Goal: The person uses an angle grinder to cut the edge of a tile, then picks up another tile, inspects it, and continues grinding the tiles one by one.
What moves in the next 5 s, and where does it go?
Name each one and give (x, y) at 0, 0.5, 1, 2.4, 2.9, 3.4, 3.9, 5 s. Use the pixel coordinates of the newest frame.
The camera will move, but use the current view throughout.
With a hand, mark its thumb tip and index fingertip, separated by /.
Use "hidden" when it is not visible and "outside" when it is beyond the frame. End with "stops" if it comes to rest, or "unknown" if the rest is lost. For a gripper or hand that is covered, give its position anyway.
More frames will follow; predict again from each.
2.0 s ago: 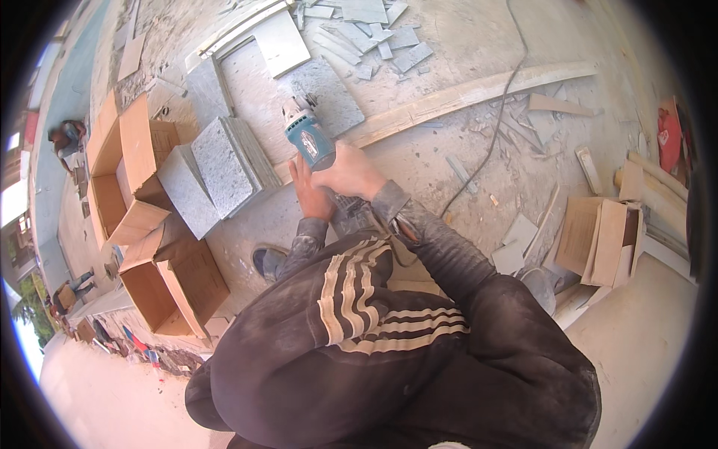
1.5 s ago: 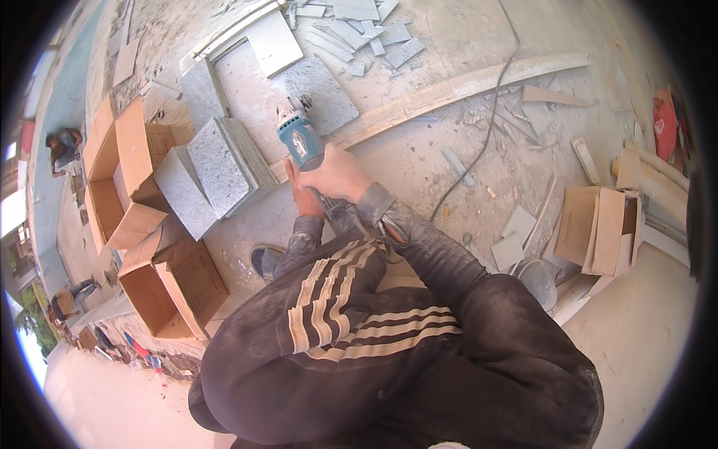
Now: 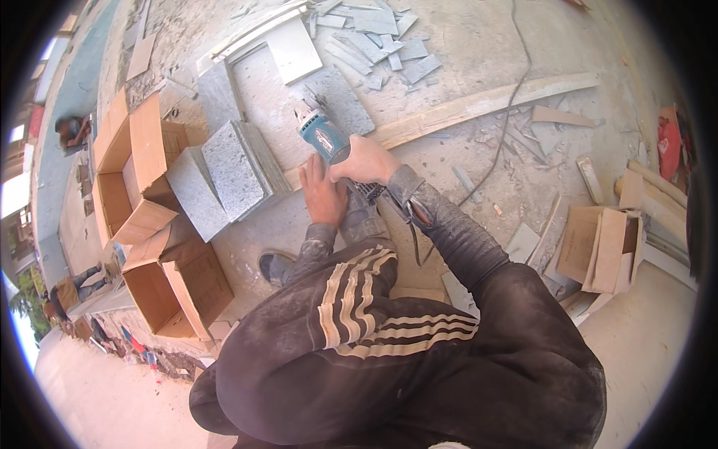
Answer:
teal angle grinder: (325, 139) (328, 141) (328, 126) (366, 149) (392, 152) (321, 114) (317, 115) (385, 163)
left hand: (341, 180)/(332, 161) (339, 179)/(333, 158) (344, 175)/(332, 155) (345, 173)/(333, 151) (339, 144)/(327, 146) stops
right hand: (336, 174)/(350, 157) (328, 179)/(346, 164) (339, 163)/(349, 146) (374, 183)/(381, 167) (400, 187)/(405, 166) (342, 143)/(345, 125) (338, 144)/(341, 129) (400, 196)/(400, 174)

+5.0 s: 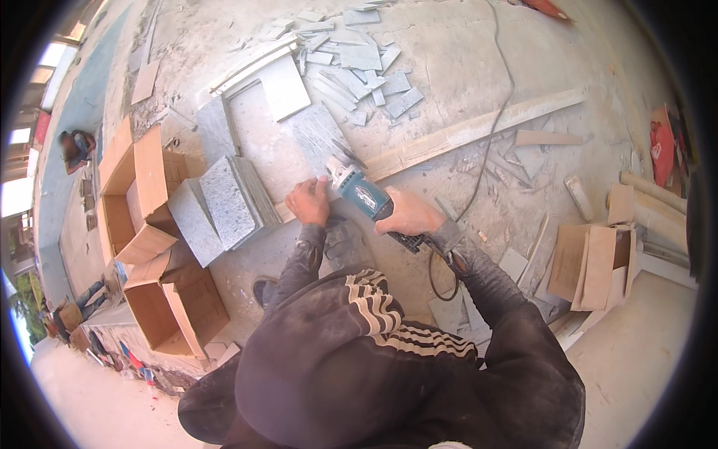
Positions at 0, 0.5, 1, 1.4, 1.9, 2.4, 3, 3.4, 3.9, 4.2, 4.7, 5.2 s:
teal angle grinder: (367, 196) (417, 203) (421, 194) (419, 185) (417, 181) (414, 182) (406, 193) (410, 192) (409, 189) (409, 189) (419, 189) (429, 186)
grey stone tile: (322, 138) (312, 137) (202, 126) (213, 126) (213, 121) (212, 135) stops
speckled grey stone tile: (228, 203) (228, 203) (228, 203) (228, 203) (228, 203) (228, 203) (228, 203) (223, 201) (164, 199) (165, 205) (194, 185) (302, 147)
left hand: (322, 178)/(315, 180) (311, 155)/(312, 161) (193, 143)/(197, 146) (209, 138)/(207, 150) (236, 140)/(217, 152) (226, 143)/(206, 150) (259, 202)/(221, 195) (255, 213)/(218, 209) (157, 226)/(198, 161) (162, 220)/(207, 153) (200, 215)/(246, 152) (340, 165)/(299, 154)
right hand: (380, 228)/(382, 206) (420, 244)/(422, 222) (426, 234)/(429, 217) (422, 225)/(425, 206) (420, 221)/(423, 204) (417, 222)/(419, 205) (409, 232)/(412, 212) (412, 232)/(414, 211) (412, 229)/(415, 212) (411, 229)/(414, 211) (420, 228)/(423, 210) (430, 225)/(432, 209)

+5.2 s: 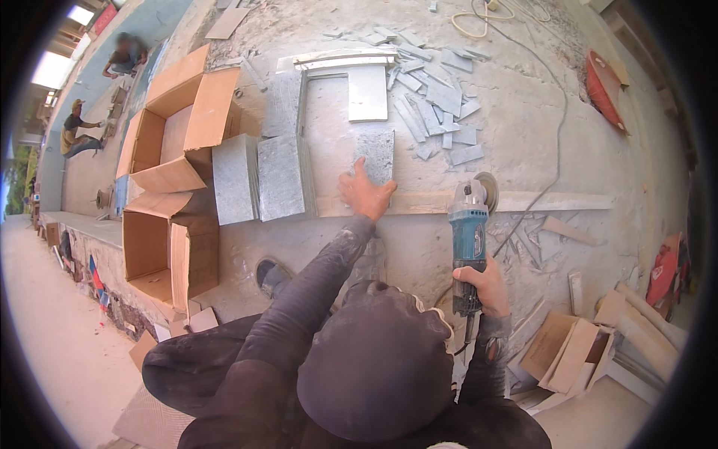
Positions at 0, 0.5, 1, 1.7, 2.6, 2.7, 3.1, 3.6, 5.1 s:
teal angle grinder: (469, 238) (475, 242) (472, 237) (462, 231) (472, 229) (473, 230) (463, 224) (393, 201) (359, 186)
speckled grey stone tile: (375, 157) (381, 146) (392, 158) (385, 160) (393, 161) stops
left hand: (392, 186)/(358, 160) (402, 174)/(367, 156) (380, 170)/(375, 170) (369, 165)/(361, 165) (388, 123)/(352, 106) (388, 125)/(352, 107) (380, 196)/(363, 182) (368, 208)/(364, 199) (354, 210)/(358, 208)
right hand: (458, 271)/(462, 258) (463, 274)/(468, 263) (461, 271)/(465, 258) (451, 267)/(455, 254) (460, 264)/(465, 253) (460, 263)/(465, 254) (452, 258)/(456, 245) (383, 235)/(391, 222) (350, 218)/(364, 215)

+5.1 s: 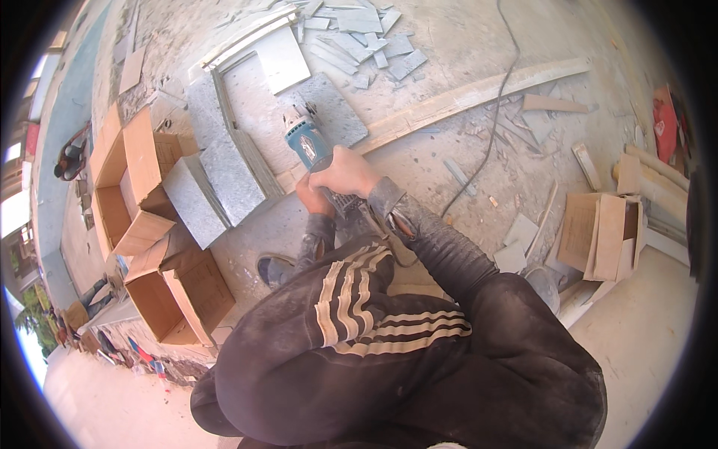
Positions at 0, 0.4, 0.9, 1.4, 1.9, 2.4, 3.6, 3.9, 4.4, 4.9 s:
teal angle grinder: (311, 146) (314, 138) (336, 163) (316, 127) (349, 163) (325, 127) (308, 124) (315, 129) (360, 164) (425, 183)
left hand: (320, 171)/(324, 166) (326, 167)/(330, 166) (325, 163)/(328, 162) (327, 164)/(330, 166) (325, 163)/(328, 164) (327, 162)/(330, 165) (328, 162)/(329, 166) (328, 162)/(331, 167) (327, 161)/(329, 164) (324, 124)/(308, 128)
right hand: (316, 181)/(330, 171) (326, 174)/(343, 162) (343, 202)/(358, 186) (327, 164)/(340, 154) (359, 200)/(367, 183) (335, 163)/(349, 150) (326, 156)/(336, 144) (335, 161)/(341, 143) (379, 199)/(381, 176) (429, 223)/(432, 201)

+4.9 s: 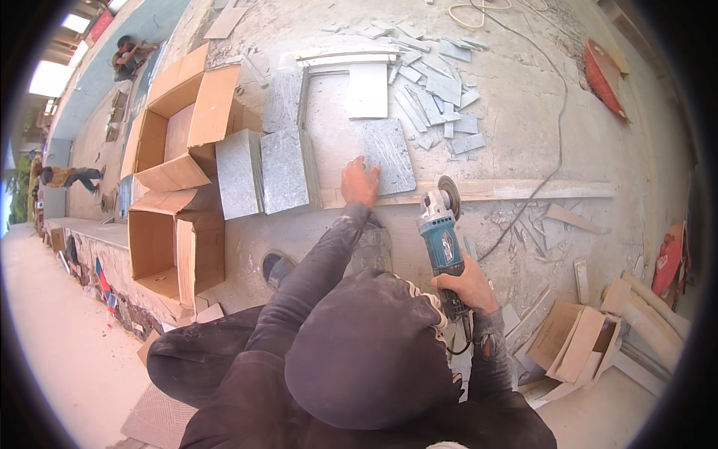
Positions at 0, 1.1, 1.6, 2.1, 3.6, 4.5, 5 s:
teal angle grinder: (444, 247) (473, 226) (466, 224) (461, 223) (469, 228) (472, 226) (475, 229)
speckled grey stone tile: (388, 156) (281, 97) (284, 93) (276, 102) stops
grey stone tile: (284, 171) (284, 171) (284, 171) (284, 171) (303, 129) (301, 146) (313, 139)
left hand: (376, 164)/(361, 161) (269, 96)/(264, 104) (300, 111)/(264, 96) (306, 161)/(270, 145) (253, 141)/(321, 108) (292, 142)/(334, 119) (306, 139)/(302, 124)
right hand: (436, 281)/(443, 264) (464, 260)/(469, 246) (457, 258)/(462, 244) (454, 256)/(459, 244) (460, 261)/(465, 248) (463, 263)/(468, 248) (464, 268)/(470, 251)

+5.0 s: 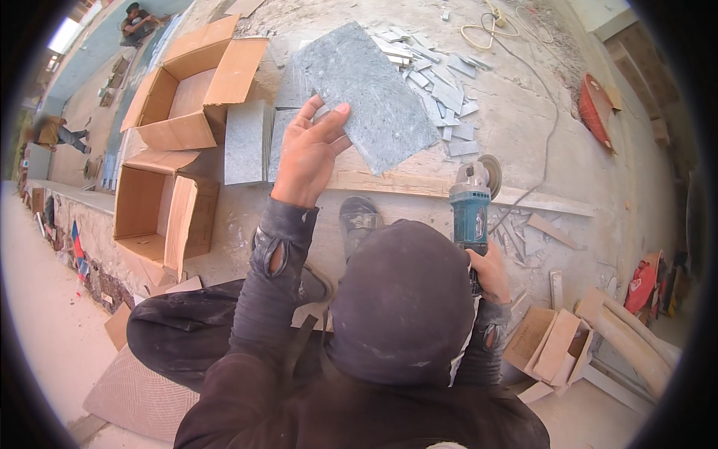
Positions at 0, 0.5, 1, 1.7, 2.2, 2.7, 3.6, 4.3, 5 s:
teal angle grinder: (471, 219) (471, 219) (473, 217) (471, 219) (468, 219) (453, 202) (392, 180) (369, 175) (371, 159)
grey stone tile: (366, 98) (361, 92) (353, 91) (385, 156) (396, 147) (403, 145) stops
left hand: (342, 106)/(336, 95) (349, 110)/(339, 91) (345, 108)/(333, 88) (369, 155)/(370, 152) (383, 147)/(382, 147) (368, 179)/(364, 163) (374, 207)/(370, 182) (354, 202)/(352, 190) (370, 218)/(367, 190)
right hand: (459, 253)/(464, 239) (461, 252)/(465, 239) (462, 252)/(465, 238) (460, 251)/(464, 241) (458, 247)/(462, 239) (443, 233)/(446, 225) (384, 209)/(392, 201) (356, 200)/(375, 198) (358, 185)/(372, 185)

